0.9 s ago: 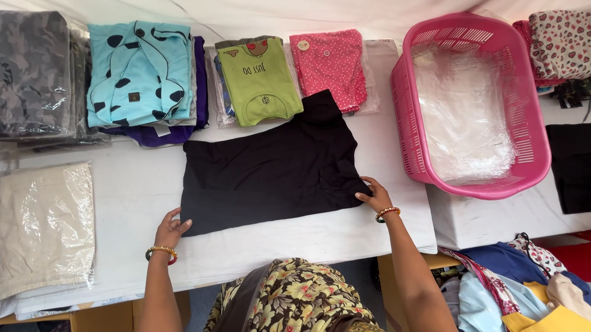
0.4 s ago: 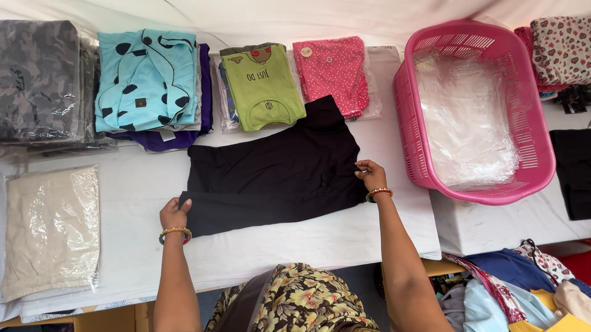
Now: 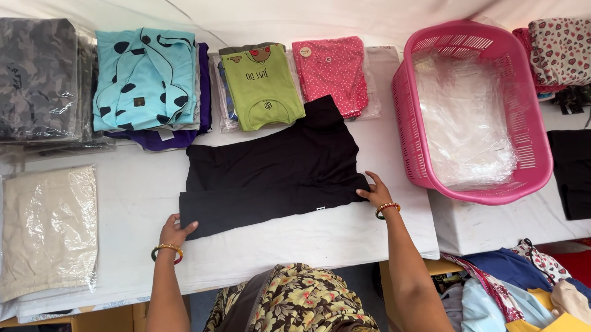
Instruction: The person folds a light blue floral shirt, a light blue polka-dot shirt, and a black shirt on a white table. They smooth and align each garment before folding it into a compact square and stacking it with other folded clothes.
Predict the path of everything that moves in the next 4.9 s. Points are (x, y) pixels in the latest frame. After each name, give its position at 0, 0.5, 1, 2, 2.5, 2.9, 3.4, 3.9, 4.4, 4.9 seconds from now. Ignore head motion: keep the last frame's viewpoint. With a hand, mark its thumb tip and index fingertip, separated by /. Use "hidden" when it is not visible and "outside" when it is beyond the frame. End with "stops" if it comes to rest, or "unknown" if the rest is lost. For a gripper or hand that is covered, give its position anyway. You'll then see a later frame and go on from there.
left hand: (196, 222)/(185, 217) (194, 250)/(182, 237) (212, 221)/(207, 209) (201, 234)/(190, 235) (187, 213)/(179, 217) (195, 152)/(185, 133) (183, 154)/(181, 149) (179, 191)/(186, 184) (182, 177)/(185, 171) (190, 165)/(184, 163)
right hand: (359, 191)/(366, 172) (369, 202)/(372, 190) (348, 173)/(351, 160) (362, 198)/(370, 202) (359, 187)/(367, 181) (328, 123)/(341, 106) (338, 119)/(336, 108) (351, 163)/(348, 160) (351, 147)/(349, 141) (346, 146)/(350, 140)

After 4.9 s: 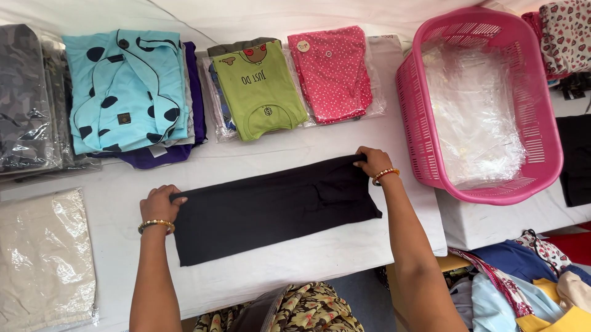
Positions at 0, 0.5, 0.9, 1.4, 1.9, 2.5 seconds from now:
black t-shirt: (277, 210) (272, 201) (268, 204) (257, 209) (272, 202) (305, 201)
left hand: (186, 199)/(179, 196) (268, 223)/(266, 201) (173, 242)/(150, 232) (181, 254)/(153, 250) (240, 246)/(225, 229) (337, 213)/(337, 200)
right hand: (355, 167)/(359, 159) (305, 191)/(311, 166) (312, 186)/(323, 162) (168, 201)/(148, 182) (234, 178)/(220, 181) (368, 194)/(368, 186)

